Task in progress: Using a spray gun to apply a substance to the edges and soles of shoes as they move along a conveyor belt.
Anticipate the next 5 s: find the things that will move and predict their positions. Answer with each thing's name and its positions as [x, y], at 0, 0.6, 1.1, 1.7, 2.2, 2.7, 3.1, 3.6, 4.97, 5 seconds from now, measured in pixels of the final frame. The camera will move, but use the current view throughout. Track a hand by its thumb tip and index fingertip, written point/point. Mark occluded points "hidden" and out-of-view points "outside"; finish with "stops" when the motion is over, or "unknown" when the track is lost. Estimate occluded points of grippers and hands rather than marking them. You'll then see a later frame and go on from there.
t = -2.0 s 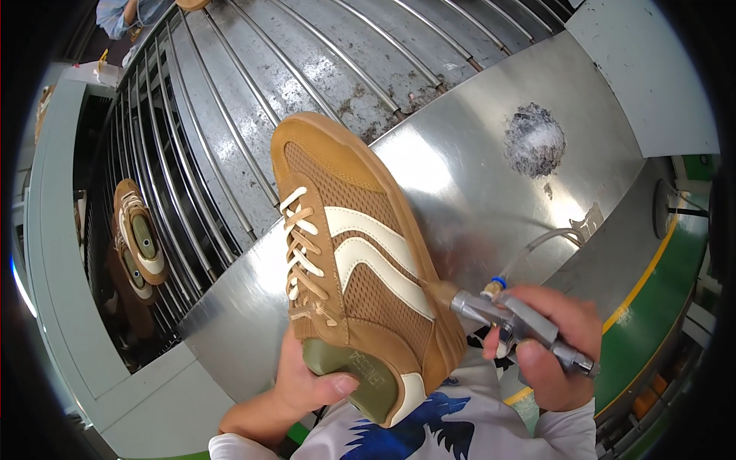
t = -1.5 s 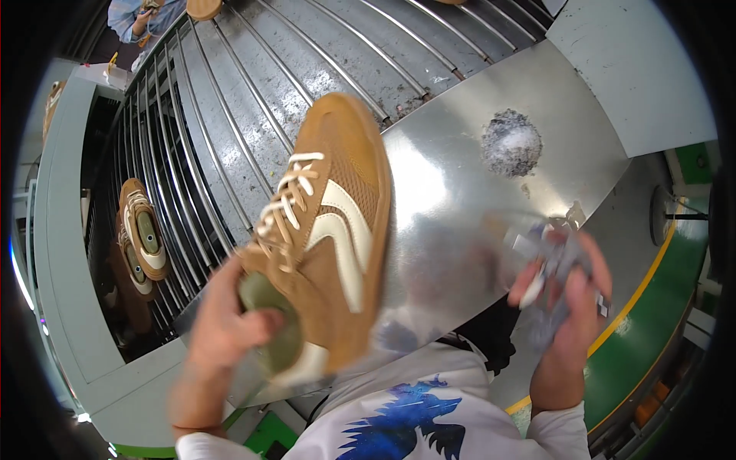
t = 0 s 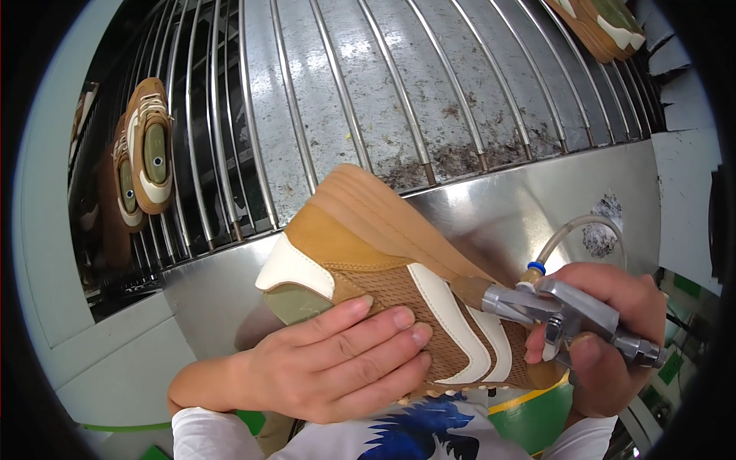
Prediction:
metal spray gun: [569, 316] [626, 363] [647, 271] [587, 161] [639, 217] [558, 361] [589, 314] [603, 301] [606, 341] [605, 342]
tan sneaker with white stripes: [403, 287] [454, 309] [535, 303] [492, 247] [532, 260] [505, 295] [517, 106] [596, 35] stops
tan sneaker with white stripes: [152, 144] [152, 144] [152, 144] [152, 144] [152, 144] [152, 144] [152, 144] [147, 108] [435, 277] [436, 276]
left hand: [395, 372]/[411, 357] [396, 365]/[417, 351] [363, 403]/[396, 338] [346, 402]/[390, 364] [350, 408]/[386, 357] [333, 391]/[330, 320] [501, 151]/[475, 94] [191, 107]/[156, 82] [435, 419]/[426, 305] [437, 420]/[426, 305]
right hand: [601, 352]/[568, 273] [638, 387]/[622, 331] [659, 274]/[643, 246] [589, 146]/[565, 170] [648, 219]/[623, 218] [553, 378]/[562, 341] [577, 337]/[596, 289] [593, 322]/[611, 275] [614, 386]/[587, 288] [613, 385]/[588, 288]

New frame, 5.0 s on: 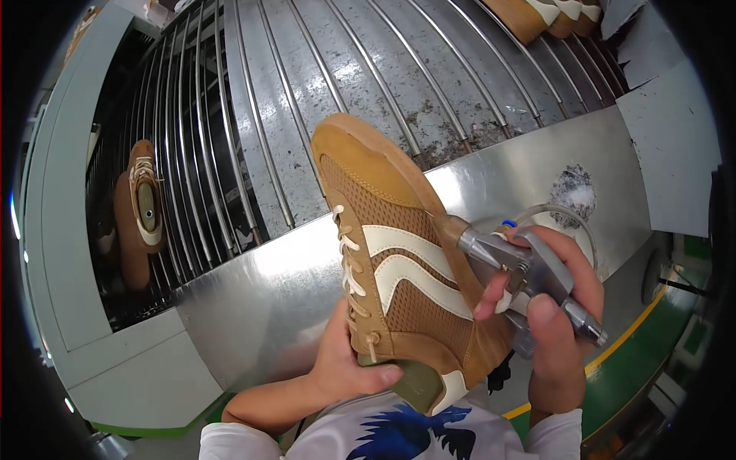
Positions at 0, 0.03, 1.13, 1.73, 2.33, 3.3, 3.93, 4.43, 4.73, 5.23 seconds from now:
metal spray gun: [527, 270] [527, 271] [603, 262] [532, 247] [543, 251] [620, 233] [530, 144] [609, 194] [603, 291] [577, 325]
tan sneaker with white stripes: [403, 259] [403, 258] [410, 204] [393, 265] [390, 254] [471, 271] [449, 267] [470, 275] [468, 285] [431, 223]
left hand: [398, 369]/[390, 278] [400, 369]/[390, 278] [357, 316]/[344, 253] [370, 329]/[371, 332] [374, 326]/[387, 326] [375, 370]/[391, 295] [351, 384]/[374, 337] [351, 381]/[378, 327] [346, 377]/[356, 317] [350, 307]/[337, 241]
right hand: [537, 306]/[507, 232] [536, 305]/[508, 232] [608, 277]/[599, 234] [563, 267]/[513, 214] [558, 270]/[537, 217] [628, 245]/[612, 215] [539, 152]/[513, 167] [614, 204]/[589, 197] [603, 305]/[591, 275] [572, 347]/[576, 307]

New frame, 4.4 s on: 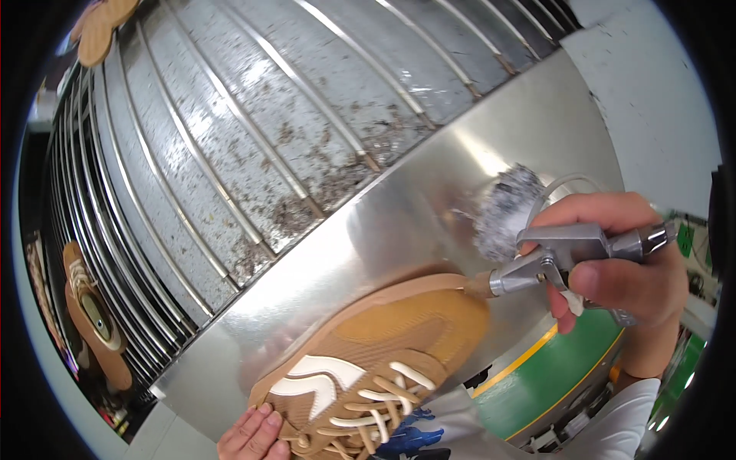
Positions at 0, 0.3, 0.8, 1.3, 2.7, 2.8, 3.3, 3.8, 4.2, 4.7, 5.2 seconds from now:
metal spray gun: [566, 253] [559, 335] [531, 361] [549, 300] [567, 281] [552, 324] [468, 437] outside outside [574, 289] outside
tan sneaker with white stripes: [368, 368] [377, 364] [300, 355] outside stops
tan sneaker with white stripes: [92, 301] [92, 301] [92, 301] [92, 301] [212, 389] [283, 391] [323, 372] [322, 368] [319, 381] [304, 427] [261, 403]
left hand: outside/[288, 434] [292, 457]/[269, 424] [246, 442]/[220, 367] [126, 169]/[98, 136] [227, 455]/[219, 397] outside/[281, 409] outside/[344, 409] outside/[343, 410] outside/[329, 409] [248, 448]/[236, 426] [253, 418]/[259, 421]
right hand: [572, 292]/[532, 245] [558, 357]/[544, 314] [526, 387]/[529, 339] [560, 321]/[556, 266] [577, 298]/[580, 248] [567, 354]/[561, 284] outside/[455, 397] outside/[485, 411] outside/[495, 437] [582, 301]/[575, 249] outside/[341, 384]

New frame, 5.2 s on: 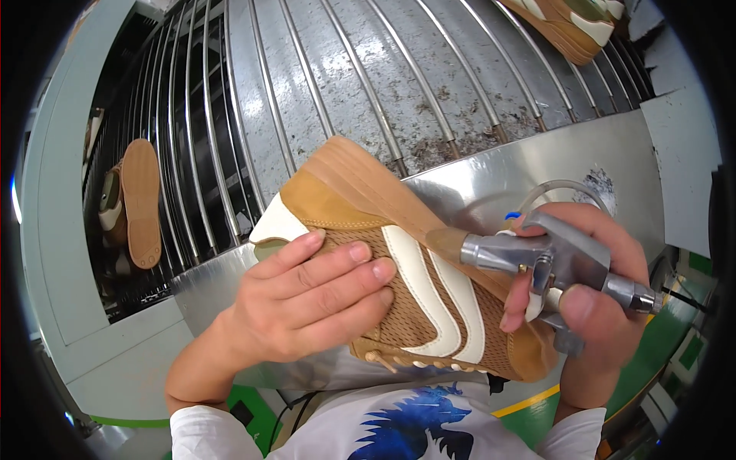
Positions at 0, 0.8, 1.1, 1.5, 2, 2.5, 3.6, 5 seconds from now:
metal spray gun: [558, 262] [594, 321] [619, 339] [636, 240] [549, 128] [600, 157] [583, 288] [598, 277]
tan sneaker with white stripes: [403, 264] [404, 266] [417, 270] [460, 272] [445, 228] [462, 247] [461, 10] [492, 9]
tan sneaker with white stripes: [141, 202] [141, 202] [141, 202] [141, 202] [141, 202] [141, 202] [141, 202] [158, 189]
left hand: [356, 297]/[372, 296] [365, 305]/[382, 303] [358, 298]/[383, 285] [327, 381]/[343, 304] [325, 387]/[346, 324] [328, 387]/[343, 321] [475, 63]/[462, 41] [139, 218]/[144, 212]
right hand: [576, 296]/[529, 218] [605, 361]/[591, 280] [624, 365]/[614, 295] [644, 247]/[629, 215] [552, 122]/[530, 139] [605, 163]/[580, 173] [586, 301]/[591, 263] [604, 287]/[608, 253]

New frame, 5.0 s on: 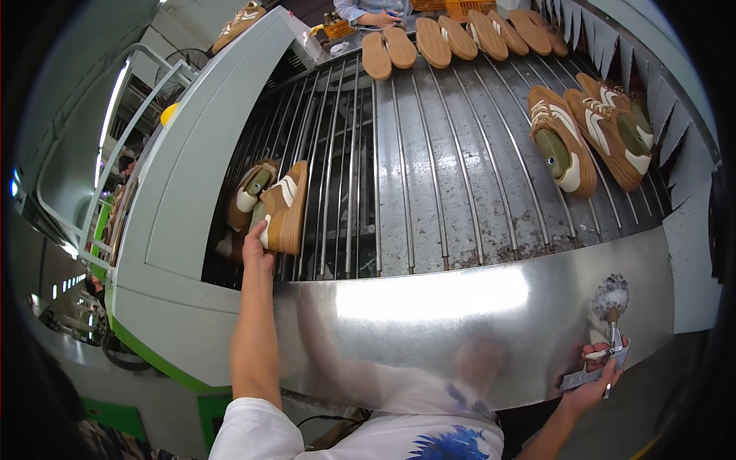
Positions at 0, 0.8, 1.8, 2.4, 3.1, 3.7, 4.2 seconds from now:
metal spray gun: [609, 354] [611, 354] [578, 354] [575, 387] [616, 348] [598, 338] [555, 311]
tan sneaker with white stripes: [284, 209] [492, 341] [493, 333] [497, 334] [460, 338] [490, 344] [482, 327]
left hand: [263, 222]/[265, 220] [421, 381]/[449, 307] [469, 409]/[468, 351] [473, 408]/[471, 346] [440, 369]/[435, 332] [472, 388]/[489, 388] [482, 391]/[505, 385]
right hand: [613, 361]/[620, 337] [610, 359]/[622, 341] [576, 363]/[572, 333] [571, 400]/[568, 374] [611, 353]/[623, 328] [609, 347]/[593, 320] [555, 314]/[547, 297]

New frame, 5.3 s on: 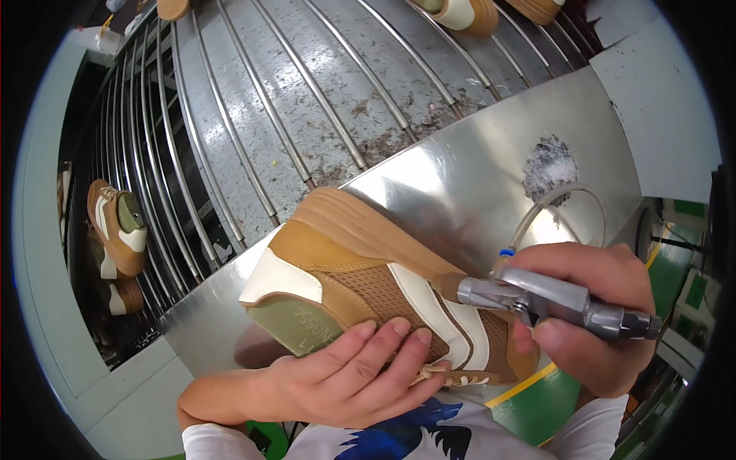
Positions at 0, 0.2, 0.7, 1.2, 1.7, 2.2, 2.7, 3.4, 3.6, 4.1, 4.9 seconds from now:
metal spray gun: [546, 299] [582, 317] [614, 291] [583, 165] [473, 113] [566, 157] [526, 338] [560, 258] [577, 258] [577, 257] [584, 248]
tan sneaker with white stripes: [385, 293] [388, 294] [407, 299] [404, 283] [394, 284] [414, 280] [413, 280] outside stops
tan sneaker with white stripes: [117, 225] [117, 225] [117, 225] [117, 225] [117, 225] [117, 225] [117, 225] [117, 225] [117, 225] [109, 219] [341, 247]
left hand: [407, 376]/[436, 366] [404, 369]/[433, 361] [400, 359]/[435, 336] [312, 393]/[306, 320] [322, 395]/[321, 337] [330, 402]/[316, 335] [310, 386]/[286, 309] outside [173, 100]/[142, 79] [124, 215]/[99, 221] [299, 364]/[254, 248]
right hand: [544, 338]/[516, 258] [592, 348]/[567, 295] [619, 311]/[599, 259] [601, 167]/[551, 158] [457, 110]/[450, 137] [575, 174]/[542, 164] [519, 365]/[529, 318] [574, 267]/[569, 228] [592, 276]/[586, 233] [588, 271]/[582, 227] [591, 259]/[591, 222]

